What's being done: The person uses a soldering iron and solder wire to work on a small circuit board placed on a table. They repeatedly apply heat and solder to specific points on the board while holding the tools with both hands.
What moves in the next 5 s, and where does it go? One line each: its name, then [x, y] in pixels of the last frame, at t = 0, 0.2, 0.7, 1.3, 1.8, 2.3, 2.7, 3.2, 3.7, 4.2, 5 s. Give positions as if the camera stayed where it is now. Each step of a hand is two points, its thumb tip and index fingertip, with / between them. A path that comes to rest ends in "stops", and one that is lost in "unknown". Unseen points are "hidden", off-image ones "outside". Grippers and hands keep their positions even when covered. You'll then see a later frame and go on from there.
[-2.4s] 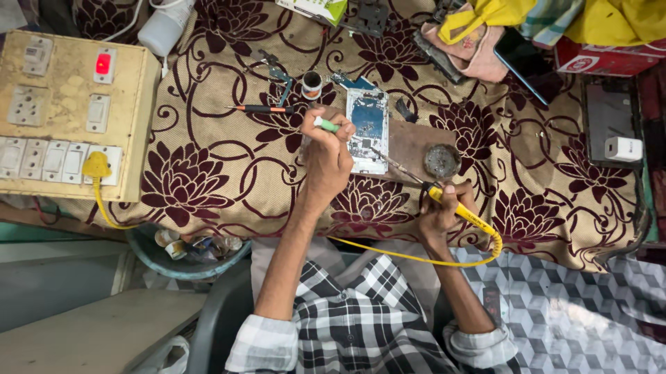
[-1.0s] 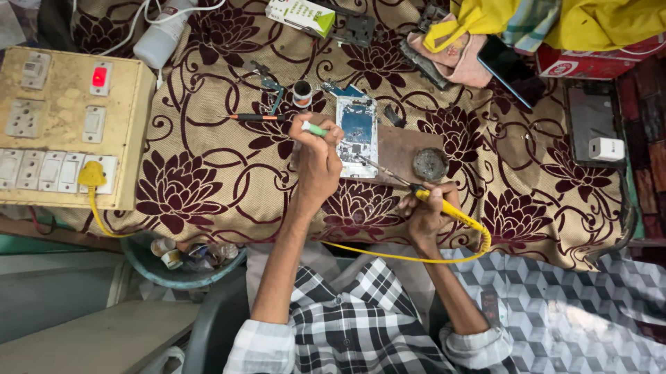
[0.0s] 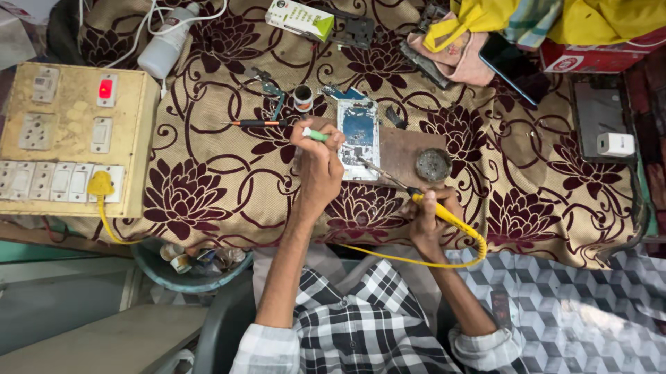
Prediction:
yellow soldering iron: [425, 202] [430, 201] [429, 199] [432, 196] [441, 191] [470, 181] [485, 184] [492, 186] [443, 185] [435, 196] [430, 186]
green-handled screwdriver: [324, 138] [325, 138] [324, 136] [324, 137] [313, 126] [329, 112] [341, 102] [354, 90] [293, 160] [338, 212] [321, 141]
opened white phone with circuit board: [358, 140] [358, 140] [358, 140] [358, 140] [358, 140] [371, 139] [374, 140] [377, 138] [344, 148] [367, 163] [367, 163]
left hand: [327, 139]/[319, 122] [328, 140]/[319, 125] [327, 139]/[319, 125] [327, 142]/[321, 124] [324, 119]/[308, 103] [332, 166]/[362, 148] [349, 153]/[378, 138] [345, 103]/[342, 101] [306, 163]/[302, 160] [345, 202]/[349, 209] [312, 131]/[326, 139]
right hand: [432, 194]/[429, 197] [440, 193]/[436, 196] [438, 190]/[434, 194] [440, 189]/[436, 190] [441, 200]/[446, 180] [462, 195]/[477, 173] [484, 198]/[493, 175] [493, 201]/[501, 178] [444, 190]/[450, 176] [448, 195]/[439, 190] [436, 179]/[430, 187]

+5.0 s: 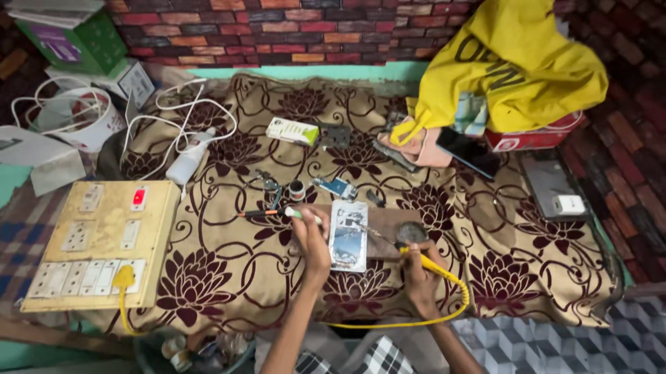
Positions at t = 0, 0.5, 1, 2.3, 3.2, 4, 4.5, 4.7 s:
green-handled screwdriver: [312, 218] [315, 197] [323, 203] [329, 202] [330, 204] stops
left hand: [304, 210]/[317, 216] [322, 193]/[323, 187] [331, 202]/[320, 186] [338, 215]/[320, 180] [334, 210]/[324, 188] stops

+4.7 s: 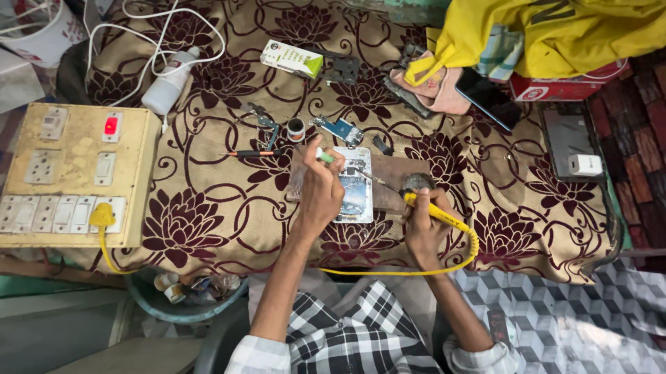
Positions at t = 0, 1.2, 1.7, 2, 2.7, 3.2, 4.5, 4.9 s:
yellow soldering iron: [416, 201] [426, 191] [409, 196] [422, 193] [413, 199] [414, 199] [412, 213] [412, 212]
green-handled screwdriver: [330, 160] [327, 295] [326, 255] [326, 229] [325, 176] [322, 154] stops
left hand: [331, 165]/[322, 142] [337, 235]/[356, 227] [372, 283]/[378, 282] [362, 287]/[367, 288] [318, 170]/[323, 171] [318, 148]/[324, 142] [320, 149]/[322, 137] [325, 149]/[328, 138]
right hand: [425, 193]/[416, 203] [424, 200]/[425, 187] [412, 188]/[406, 200] [424, 188]/[416, 194] [416, 194]/[411, 204] [418, 193]/[412, 207] [412, 208]/[412, 206] [414, 207]/[415, 206]

